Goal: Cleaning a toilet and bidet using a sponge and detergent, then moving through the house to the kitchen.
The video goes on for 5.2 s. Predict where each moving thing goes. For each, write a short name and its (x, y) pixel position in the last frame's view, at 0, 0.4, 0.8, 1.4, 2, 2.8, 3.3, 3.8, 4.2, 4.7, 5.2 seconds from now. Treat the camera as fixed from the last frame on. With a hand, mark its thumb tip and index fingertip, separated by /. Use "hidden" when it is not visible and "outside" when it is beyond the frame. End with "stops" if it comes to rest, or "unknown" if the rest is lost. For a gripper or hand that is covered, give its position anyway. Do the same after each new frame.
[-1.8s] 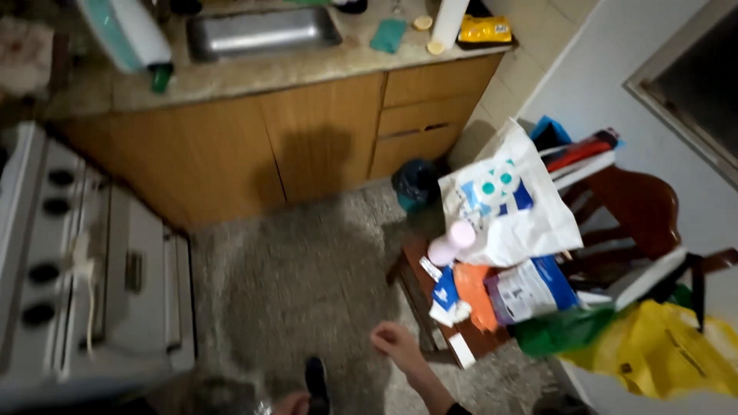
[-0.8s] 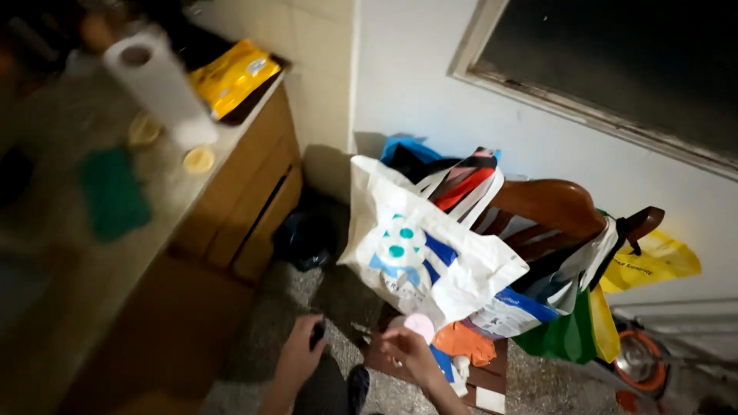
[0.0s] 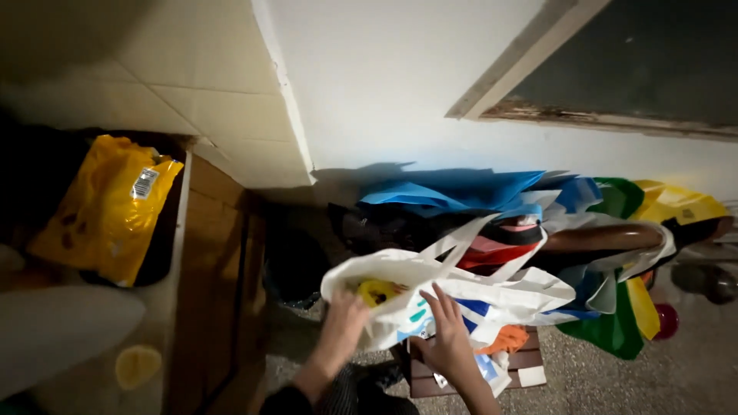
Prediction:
white tote bag with teal and blue print: (424, 300) (433, 329) (434, 341) (404, 263) (385, 238) stops
wooden cabinet door: outside outside outside outside outside hidden hidden hidden (249, 356) (280, 357) (280, 333)
left hand: (377, 318)/(371, 316) (415, 402)/(410, 393) outside (368, 323)/(365, 310) (342, 404)/(327, 397) outside outside outside outside outside outside
right hand: (410, 338)/(422, 289) (389, 305)/(405, 275) (434, 358)/(444, 348) (392, 254)/(389, 234) (313, 371)/(285, 361) (289, 389)/(254, 408) unknown

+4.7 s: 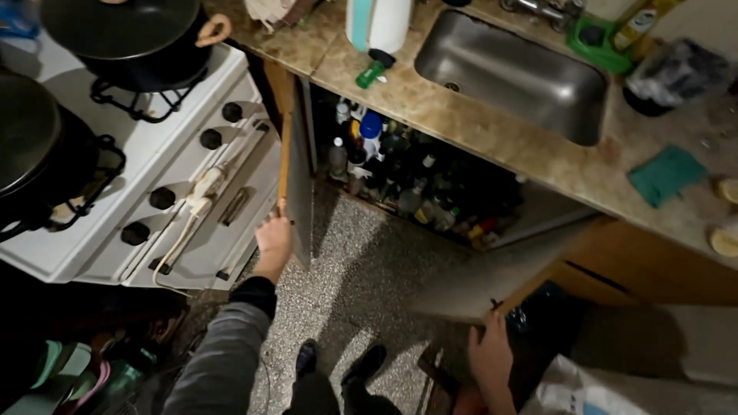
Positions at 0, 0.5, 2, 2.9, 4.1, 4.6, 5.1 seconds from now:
wooden cabinet door: (293, 173) (296, 167) (292, 167) (294, 168) (273, 172) (274, 175) (300, 171)
wooden cabinet door: (507, 277) (520, 282) (522, 284) (522, 281) (511, 283) (507, 284) (501, 262)
left hand: (282, 222)/(280, 199) (280, 222)/(277, 197) (268, 223)/(272, 193) (265, 221)/(268, 191) (228, 227)/(228, 194) (236, 231)/(233, 199) (304, 234)/(296, 204)
right hand: (474, 328)/(490, 314) (494, 341)/(515, 330) (506, 345)/(525, 332) (509, 343)/(521, 334) (496, 342)/(497, 330) (478, 347)/(482, 332) (452, 299)/(457, 286)

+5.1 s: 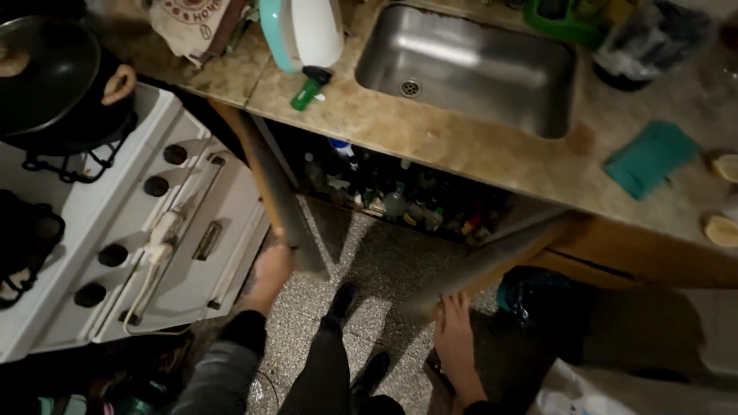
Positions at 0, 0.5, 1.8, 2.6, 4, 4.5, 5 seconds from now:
wooden cabinet door: (274, 194) (306, 191) hidden hidden hidden hidden hidden
wooden cabinet door: (490, 265) (461, 232) hidden hidden hidden hidden hidden
left hand: (286, 257)/(275, 228) (355, 251)/(349, 214) (357, 410)/outside outside outside outside outside
right hand: (440, 311)/(445, 296) (417, 252)/(426, 228) outside outside unknown

